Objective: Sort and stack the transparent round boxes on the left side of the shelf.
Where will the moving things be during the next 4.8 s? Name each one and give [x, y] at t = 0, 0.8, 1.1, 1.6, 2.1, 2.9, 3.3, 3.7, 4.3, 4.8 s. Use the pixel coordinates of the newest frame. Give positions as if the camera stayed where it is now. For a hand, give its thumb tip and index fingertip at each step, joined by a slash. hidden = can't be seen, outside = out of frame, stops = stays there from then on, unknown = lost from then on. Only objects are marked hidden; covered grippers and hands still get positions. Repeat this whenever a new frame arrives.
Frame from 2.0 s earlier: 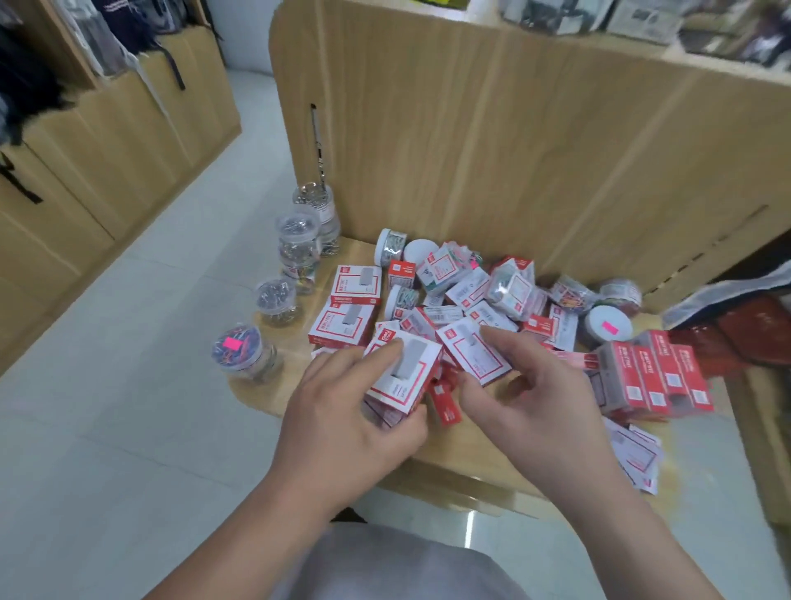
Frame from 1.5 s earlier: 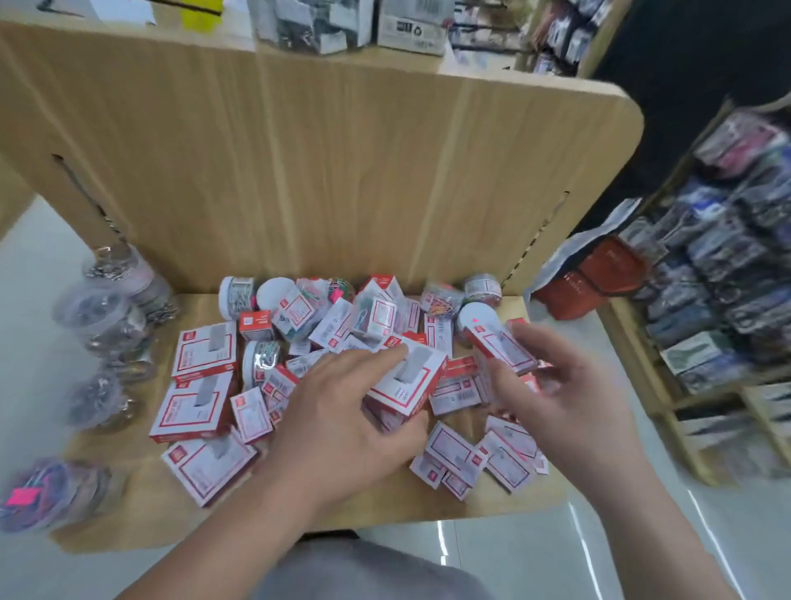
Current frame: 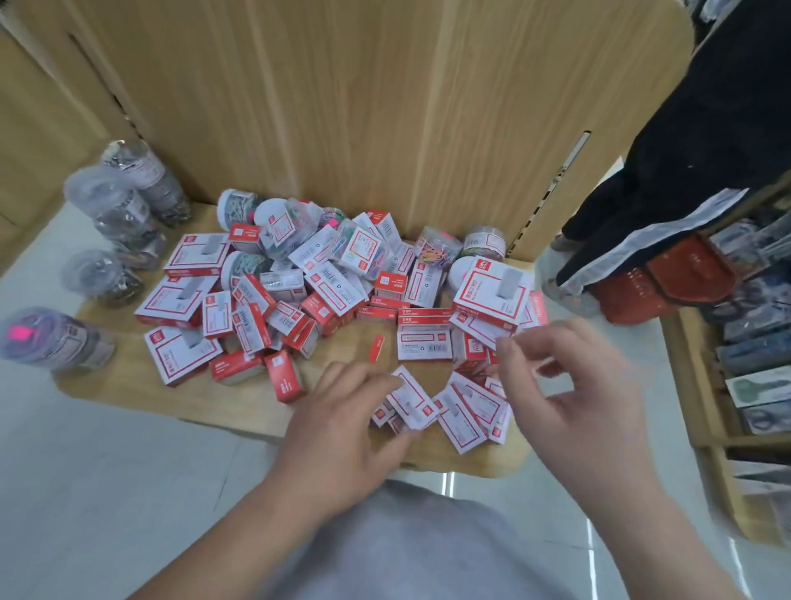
large red and white staple box: [177, 298] [177, 298] [177, 298] [177, 298] [183, 296] [118, 292] [250, 263] [364, 275] [394, 365] [397, 370]
large red and white staple box: [198, 254] [198, 254] [198, 254] [198, 254] [198, 254] [137, 215] [311, 170] [513, 197] [553, 337] [501, 406]
left hand: [410, 424]/[399, 380] [395, 427]/[381, 391] [271, 419]/[270, 394] [162, 364]/[159, 342] [197, 319]/[175, 285] [108, 321]/[83, 279] [223, 277]/[229, 244] [357, 296]/[355, 257] [398, 406]/[383, 355] [399, 423]/[390, 358]
right hand: [508, 344]/[510, 355] [441, 413]/[456, 396] [333, 394]/[333, 388] [244, 324]/[257, 305] [184, 278]/[194, 261] [122, 244]/[135, 197] [283, 196]/[295, 139] [495, 196]/[518, 157] [520, 341]/[551, 298] [465, 400]/[516, 380]

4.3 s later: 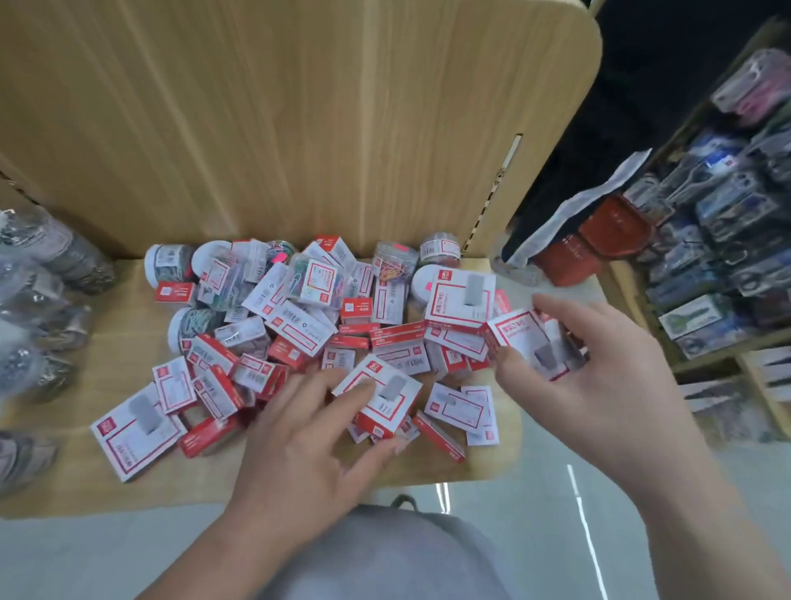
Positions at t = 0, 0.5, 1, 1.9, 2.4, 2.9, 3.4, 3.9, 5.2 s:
large red and white staple box: [531, 344] [490, 410] [464, 413] stops
clear round box of colored paper clips: [394, 261] [394, 261] [394, 261] [401, 260] [426, 264] [429, 267] [327, 238] outside outside
white-lidded round box with pink sticker: [428, 283] [428, 283] [428, 283] [428, 283] [425, 290] [434, 288] [356, 262] [38, 346] hidden
clear round box of multicolored clips: [440, 251] [440, 251] [440, 251] [435, 252] [463, 257] [467, 257] [424, 203] [160, 254] [116, 270]
left hand: [393, 440]/[366, 390] [396, 453]/[372, 387] [383, 412]/[376, 358] [412, 273]/[401, 250] [417, 298]/[444, 238] [425, 294]/[444, 239] [359, 275]/[328, 182] [29, 367]/outside outside
right hand: [504, 357]/[521, 305] [456, 414]/[498, 380] [522, 361]/[521, 381] [432, 243]/[449, 260] [463, 237]/[474, 257] [463, 235]/[473, 257] [400, 201]/[422, 162] [65, 271]/[84, 213] [0, 307]/outside

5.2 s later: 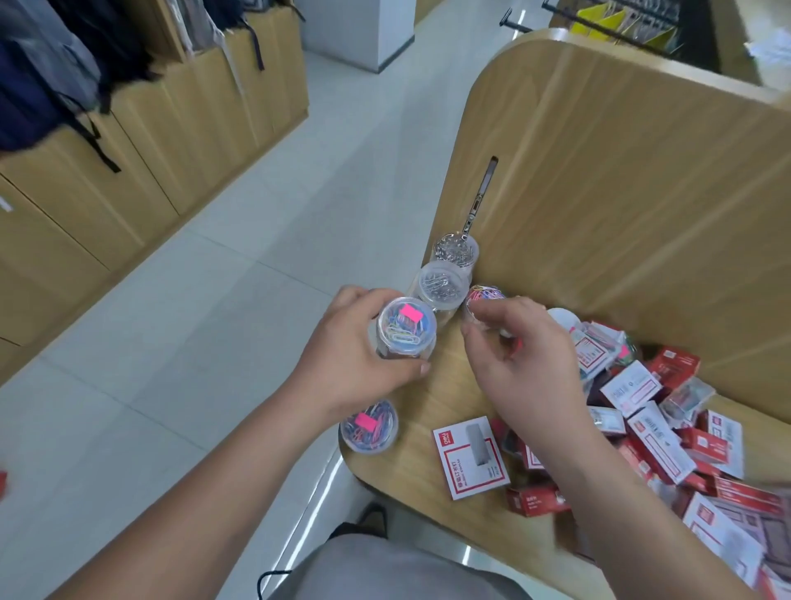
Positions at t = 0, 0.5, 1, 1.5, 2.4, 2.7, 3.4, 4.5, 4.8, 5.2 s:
large red and white staple box: [471, 456] [471, 456] [471, 456] [476, 456] [659, 469] [646, 462] [786, 433] outside stops
clear round box of colored paper clips: [405, 328] [361, 426] [376, 394] stops
small red staple box: hidden hidden hidden hidden hidden hidden hidden [726, 450] [721, 446] [737, 418]
left hand: [429, 367]/[412, 305] [380, 462]/[366, 392] [408, 448]/[339, 345] [488, 496]/[480, 424] [576, 508]/[561, 406] [555, 488]/[548, 402] [581, 425]/[613, 407] [694, 438]/[661, 385] [702, 488]/[663, 385] [642, 431]/[627, 394]
right hand: [471, 327]/[470, 312] [412, 404]/[411, 405] [449, 388]/[453, 387] [571, 437]/[568, 436] [679, 462]/[698, 436] [667, 454]/[686, 431] outside outside [715, 443]/[709, 410] [730, 423]/[737, 421]

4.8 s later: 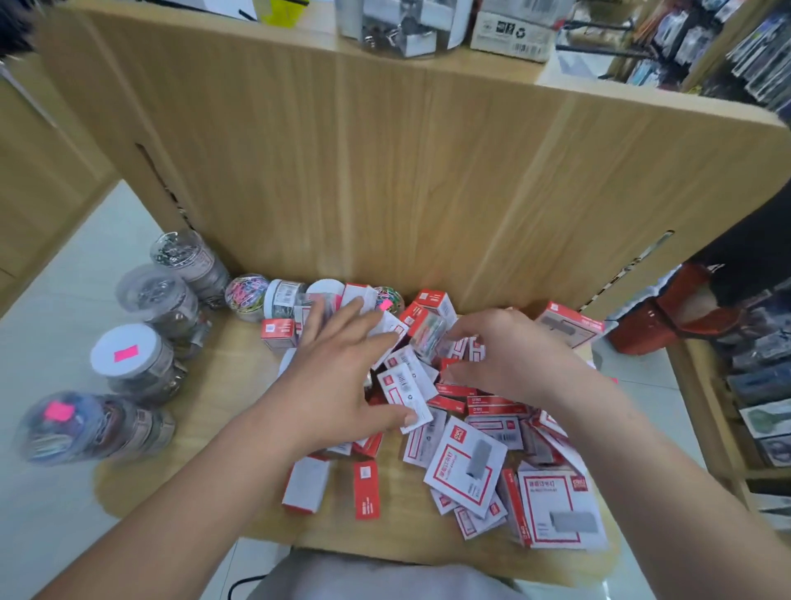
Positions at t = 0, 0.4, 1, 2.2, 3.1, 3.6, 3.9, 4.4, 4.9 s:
white-lidded round box with pink sticker: [295, 367] [295, 367] [295, 367] [295, 367] [309, 369] [238, 340] [238, 280] stops
clear rectangular clip box with label: hidden hidden [378, 329] [221, 381] [214, 376] stops
small red staple box: [455, 369] [466, 339] [419, 303] hidden hidden hidden hidden hidden hidden
left hand: [417, 415]/[402, 328] [384, 377]/[377, 345] [369, 334]/[365, 288] [227, 384]/[197, 379] [320, 380]/[308, 368] [244, 357]/[224, 319] [239, 381]/[223, 347] [247, 377]/[243, 351] [270, 345]/[261, 315]
right hand: [443, 368]/[446, 338] [461, 345]/[465, 342] [422, 302]/[424, 299] [354, 343]/[346, 314] [367, 308]/[371, 300] [228, 325]/[245, 323] [230, 267]/[256, 267] [249, 280]/[268, 290] [270, 316]/[271, 283]

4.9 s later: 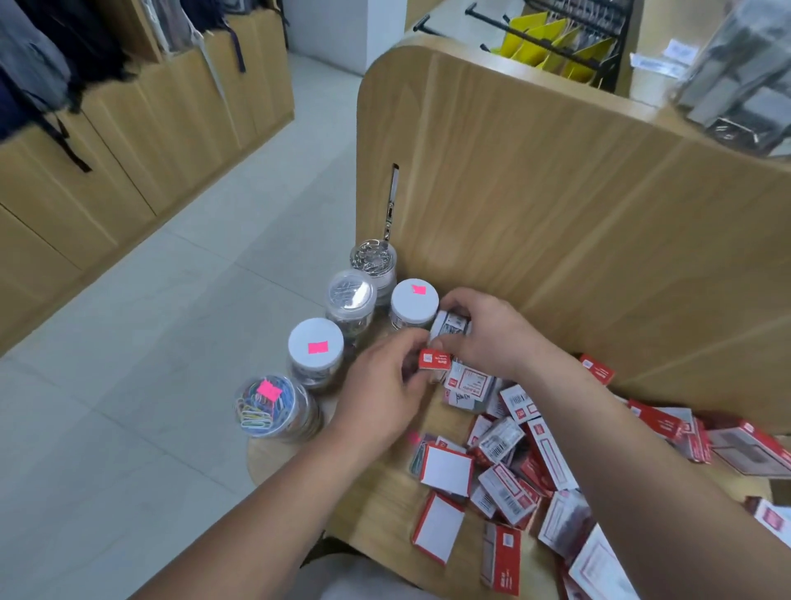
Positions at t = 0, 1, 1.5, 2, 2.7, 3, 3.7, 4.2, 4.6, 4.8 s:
round box with plain white lid: [450, 327] [476, 414] [755, 466] [728, 460] hidden hidden [439, 468] [396, 414] [380, 377] [364, 377]
left hand: [432, 373]/[437, 343] [466, 437]/[458, 397] [613, 468]/[632, 433] [616, 459]/[637, 427] [465, 446]/[484, 435] [521, 465]/[538, 449] [443, 494]/[420, 429] [392, 417]/[381, 397] [275, 433]/[286, 423] [248, 444]/[249, 438]
right hand: [433, 342]/[438, 309] [479, 446]/[487, 389] [713, 484]/[751, 436] [708, 482]/[729, 460] [642, 441]/[668, 435] [656, 489]/[695, 469] [466, 396]/[471, 438] [402, 410]/[398, 379] [360, 391]/[379, 346] [346, 393]/[362, 348]

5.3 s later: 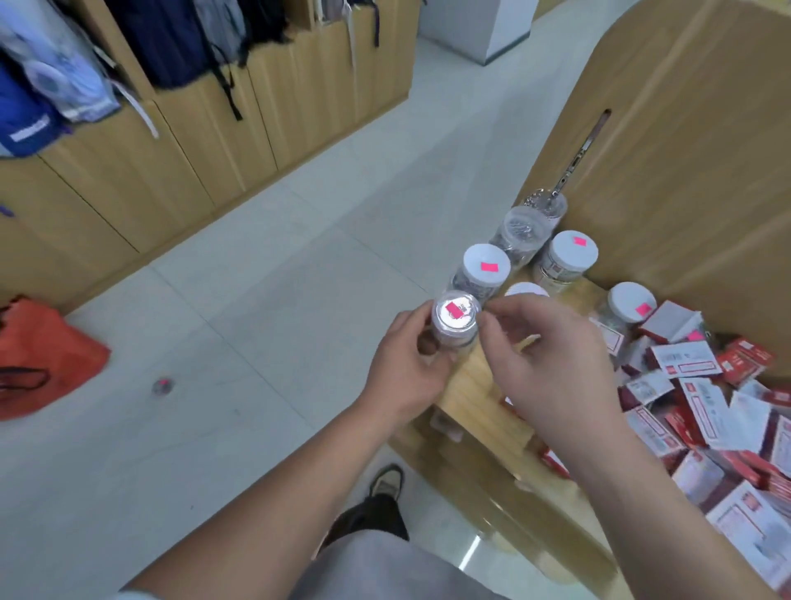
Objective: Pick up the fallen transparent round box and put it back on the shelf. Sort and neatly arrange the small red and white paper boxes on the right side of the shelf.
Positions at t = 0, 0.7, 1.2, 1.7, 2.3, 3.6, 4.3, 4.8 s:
clear round box of colored paper clips: [163, 386] [163, 386] [163, 386] [174, 365] [194, 322] [466, 300] stops
left hand: [457, 351]/[454, 306] [172, 445]/[174, 435] [118, 398]/[115, 396] [166, 398]/[169, 384] [168, 325]/[170, 308] [459, 310]/[468, 254] [533, 430]/[543, 376] [535, 433]/[536, 379]
right hand: [484, 315]/[482, 314] [184, 405]/[198, 410] [127, 377]/[131, 380] [173, 374]/[174, 378] [173, 309]/[176, 318] [538, 328]/[528, 331] [574, 406]/[584, 380] [573, 399]/[582, 378]

